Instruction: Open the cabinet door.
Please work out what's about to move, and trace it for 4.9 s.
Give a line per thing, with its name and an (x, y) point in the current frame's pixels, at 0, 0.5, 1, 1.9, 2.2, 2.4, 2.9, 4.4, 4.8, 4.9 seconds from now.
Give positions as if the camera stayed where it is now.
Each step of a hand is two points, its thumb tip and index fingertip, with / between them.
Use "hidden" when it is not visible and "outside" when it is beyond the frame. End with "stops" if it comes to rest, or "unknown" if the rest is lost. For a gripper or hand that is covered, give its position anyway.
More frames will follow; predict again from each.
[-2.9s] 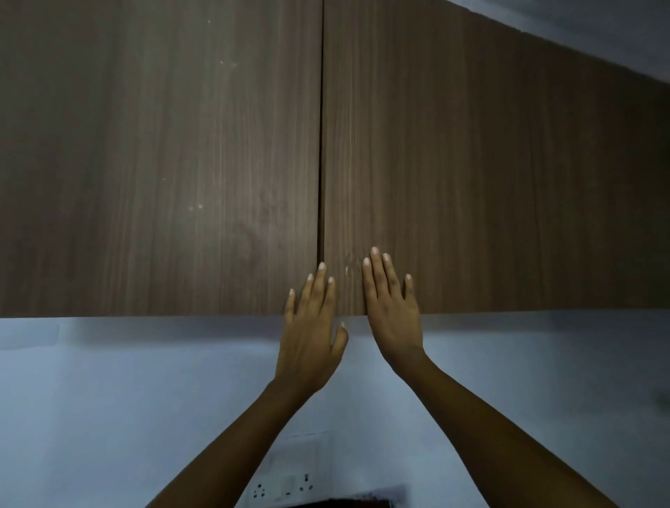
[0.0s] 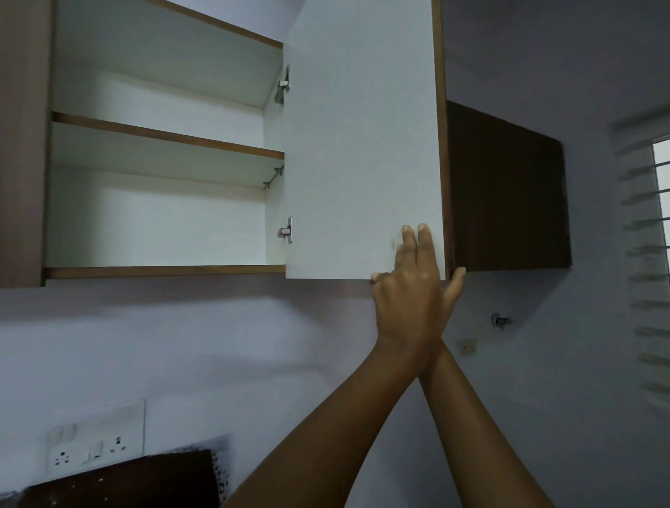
wood-grain cabinet door with white inner face: (364, 138) (366, 152) (398, 165) (398, 165) (398, 165) (398, 165) (398, 165) hidden hidden hidden
wood-grain cabinet door with white inner face: (23, 141) (23, 141) (23, 141) (23, 141) (23, 141) outside outside hidden hidden hidden
left hand: (457, 261)/(416, 239) (431, 276)/(411, 230) (172, 279)/(177, 277) (12, 295)/(13, 246) (27, 305)/(21, 252) (19, 308)/(12, 251) outside unknown

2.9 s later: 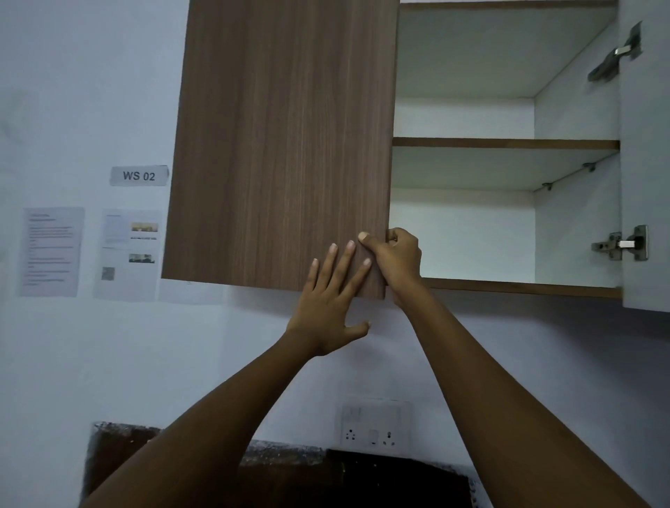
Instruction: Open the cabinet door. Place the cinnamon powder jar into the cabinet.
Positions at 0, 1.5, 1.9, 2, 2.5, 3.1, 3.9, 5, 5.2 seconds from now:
wood-grain cabinet door with white inner face: (283, 145) (5, 29) outside outside outside hidden hidden hidden hidden
left hand: (371, 317)/(364, 255) outside outside outside outside outside outside outside outside
right hand: (362, 232)/(375, 245) outside outside outside outside outside outside outside outside

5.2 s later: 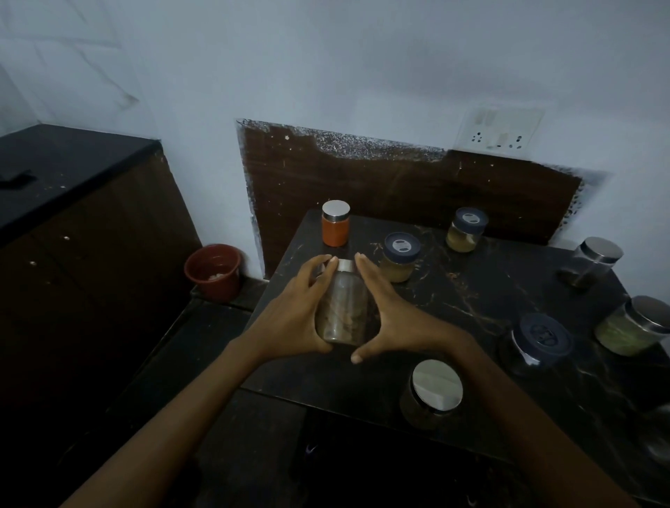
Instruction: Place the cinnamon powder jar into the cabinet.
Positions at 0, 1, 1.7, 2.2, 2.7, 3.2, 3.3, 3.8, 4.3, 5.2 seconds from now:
glass jar with silver lid labeled Cinnamon: (343, 303) (333, 297) (343, 286) (343, 285) (372, 276) (431, 259) (445, 247) (465, 149) outside outside
left hand: (346, 345)/(340, 254) (340, 348)/(320, 245) (346, 334)/(327, 237) (347, 331)/(326, 231) (365, 326)/(347, 229) (396, 309)/(373, 210) (404, 298)/(382, 199) (429, 217)/(421, 124) (449, 34)/outside outside
right hand: (350, 357)/(356, 254) (341, 343)/(349, 247) (350, 336)/(360, 236) (349, 330)/(354, 232) (365, 323)/(367, 226) (415, 304)/(407, 203) (426, 295)/(417, 192) (440, 213)/(454, 120) (469, 26)/outside outside

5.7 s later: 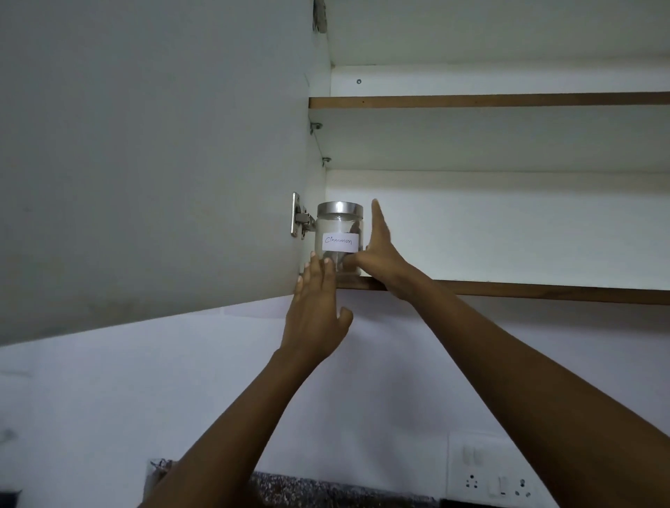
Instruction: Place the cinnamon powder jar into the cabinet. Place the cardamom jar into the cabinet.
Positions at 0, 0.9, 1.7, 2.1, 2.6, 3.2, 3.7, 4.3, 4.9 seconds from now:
left hand: (346, 303)/(328, 252) outside unknown
right hand: (333, 265)/(368, 204) outside unknown

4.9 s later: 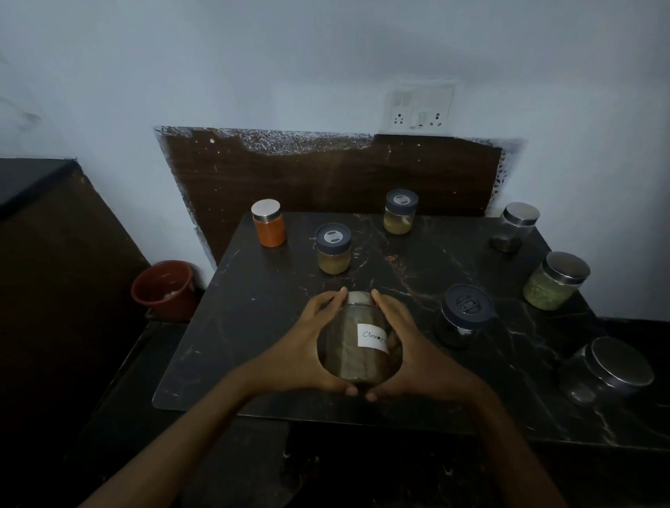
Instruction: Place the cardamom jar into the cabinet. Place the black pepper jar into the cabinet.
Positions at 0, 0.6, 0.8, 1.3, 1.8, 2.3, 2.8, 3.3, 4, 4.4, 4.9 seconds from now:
glass jar with silver lid labeled Cinnamon: (359, 338) (355, 306) (354, 266) outside outside outside outside outside hidden hidden hidden
left hand: (358, 387)/(350, 285) (344, 360)/(340, 259) (347, 323)/(344, 222) (301, 57)/outside outside outside outside outside (465, 209)/(477, 204) (466, 304)/(477, 296) (449, 315)/(465, 300)
right hand: (366, 399)/(372, 287) (377, 366)/(378, 257) (371, 327)/(370, 221) (322, 60)/outside outside outside outside outside (482, 221)/(484, 201) (476, 319)/(487, 286) (462, 324)/(473, 296)

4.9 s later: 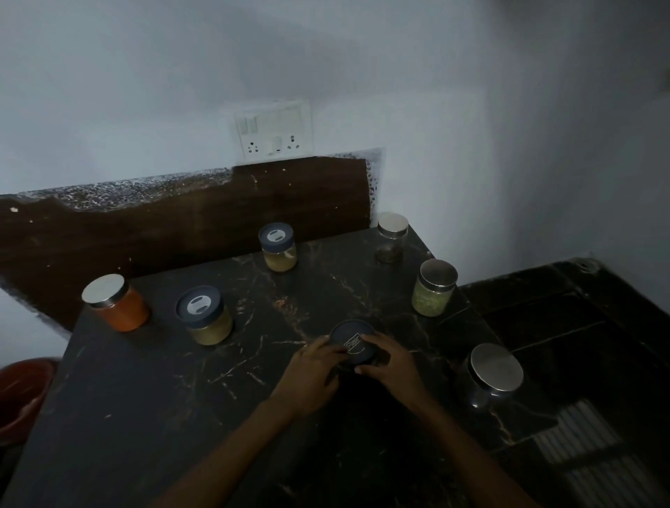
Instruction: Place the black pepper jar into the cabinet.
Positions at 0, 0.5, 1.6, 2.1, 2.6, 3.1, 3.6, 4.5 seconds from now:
black pepper jar with gray lid: (353, 351) (341, 342) (322, 333) (316, 341) (313, 343) (312, 338) (308, 335) (228, 118)
left hand: (337, 372)/(351, 346) (334, 376)/(326, 295) (317, 384)/(300, 283) (311, 393)/(289, 288) (309, 398)/(290, 290) (310, 389)/(292, 288) (299, 387)/(282, 285) (212, 176)/(164, 17)
right hand: (354, 374)/(360, 336) (348, 316)/(350, 301) (323, 378)/(323, 282) (324, 386)/(315, 291) (315, 394)/(308, 291) (309, 387)/(306, 287) (305, 393)/(301, 286) (235, 180)/(216, 35)

